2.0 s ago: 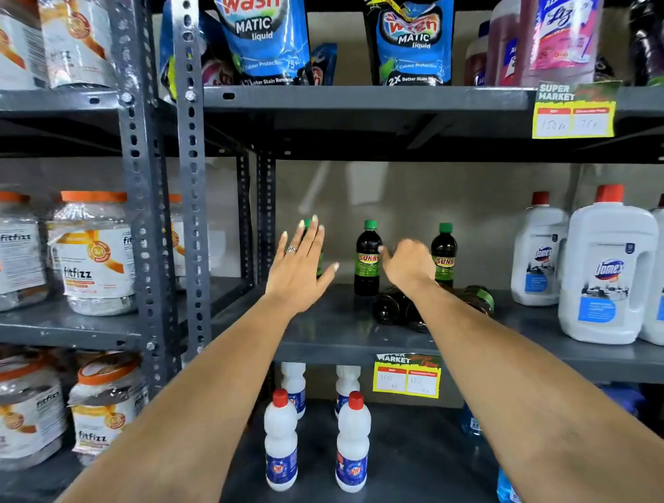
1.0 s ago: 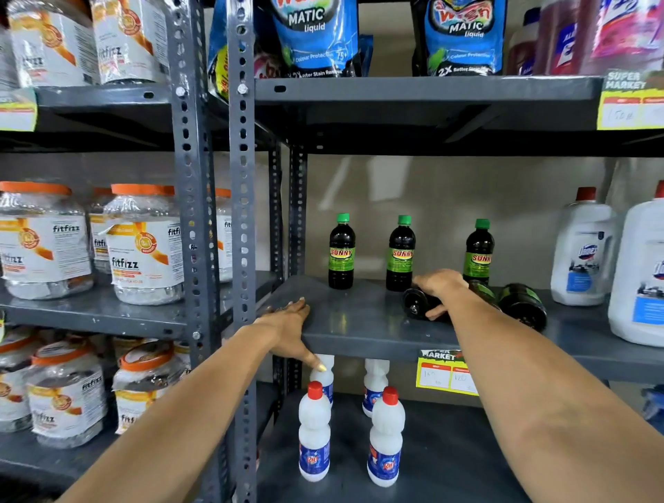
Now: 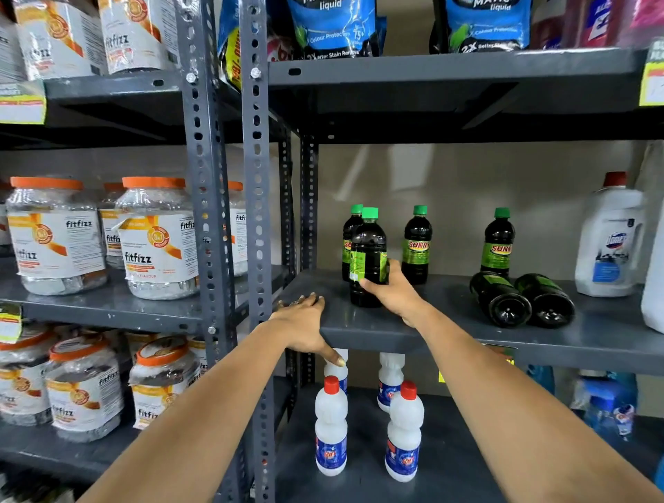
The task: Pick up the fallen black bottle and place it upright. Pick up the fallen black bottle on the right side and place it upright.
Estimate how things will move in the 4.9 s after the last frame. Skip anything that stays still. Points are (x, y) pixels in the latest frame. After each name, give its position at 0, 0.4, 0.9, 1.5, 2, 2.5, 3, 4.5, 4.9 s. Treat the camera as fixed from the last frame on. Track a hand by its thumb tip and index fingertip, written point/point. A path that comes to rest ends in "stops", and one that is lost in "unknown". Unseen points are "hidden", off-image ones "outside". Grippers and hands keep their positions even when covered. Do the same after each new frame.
black bottle with green cap: (367, 259) (364, 260) (358, 259) stops
black bottle with green cap: (500, 299) (500, 299) (500, 299) (500, 299) (500, 299) (500, 299) (503, 300) (433, 262) (430, 261)
left hand: (343, 363)/(322, 293) (344, 363)/(321, 294) (343, 361)/(320, 293) (344, 364)/(320, 294) (343, 363)/(321, 293) (370, 361)/(359, 307) (402, 359)/(389, 306) stops
right hand: (361, 283)/(377, 265) (362, 294)/(367, 271) (351, 294)/(365, 264) (351, 294)/(367, 268) (347, 295)/(362, 270) (444, 274)/(444, 260) (475, 286)/(503, 284) (425, 286)/(444, 266) (423, 293)/(443, 265)

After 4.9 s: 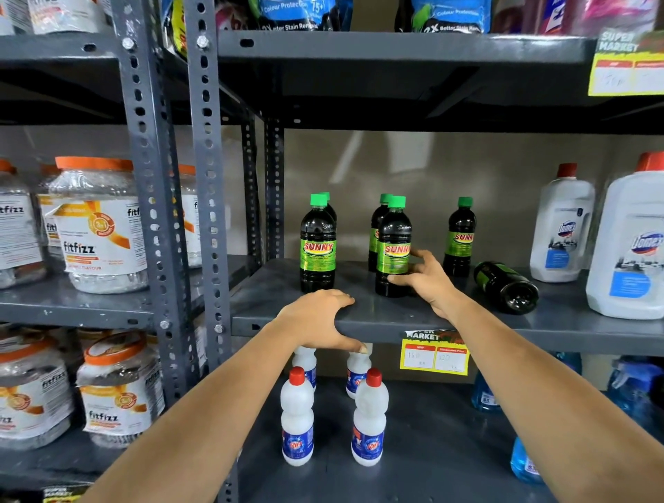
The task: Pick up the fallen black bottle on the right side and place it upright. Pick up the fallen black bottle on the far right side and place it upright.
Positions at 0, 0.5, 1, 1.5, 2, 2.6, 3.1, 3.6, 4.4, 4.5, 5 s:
black bottle with green cap: (394, 249) (393, 248) (393, 246) (393, 246) (393, 246) (393, 246) (393, 246) (393, 246) (393, 247) (394, 248) (416, 254)
black bottle with green cap: (506, 287) (506, 287) (508, 290) (502, 270) (494, 251) (492, 252) (484, 250) (484, 251) (483, 249) (484, 250) (496, 258)
left hand: (365, 347)/(352, 296) (372, 340)/(352, 295) (461, 342)/(424, 315) (464, 338)/(432, 304) (462, 337)/(436, 306) (462, 336)/(435, 306) (461, 337)/(434, 305) (462, 337)/(434, 300) (409, 278)/(368, 250) (415, 281)/(387, 262) (433, 291)/(412, 268)
right hand: (387, 281)/(407, 253) (384, 274)/(404, 251) (489, 276)/(505, 268) (478, 264)/(501, 268) (475, 272)/(497, 254) (473, 272)/(491, 253) (470, 274)/(488, 256) (476, 275)/(487, 256) (470, 275)/(484, 259) (472, 275)/(484, 258) (488, 287)/(495, 265)

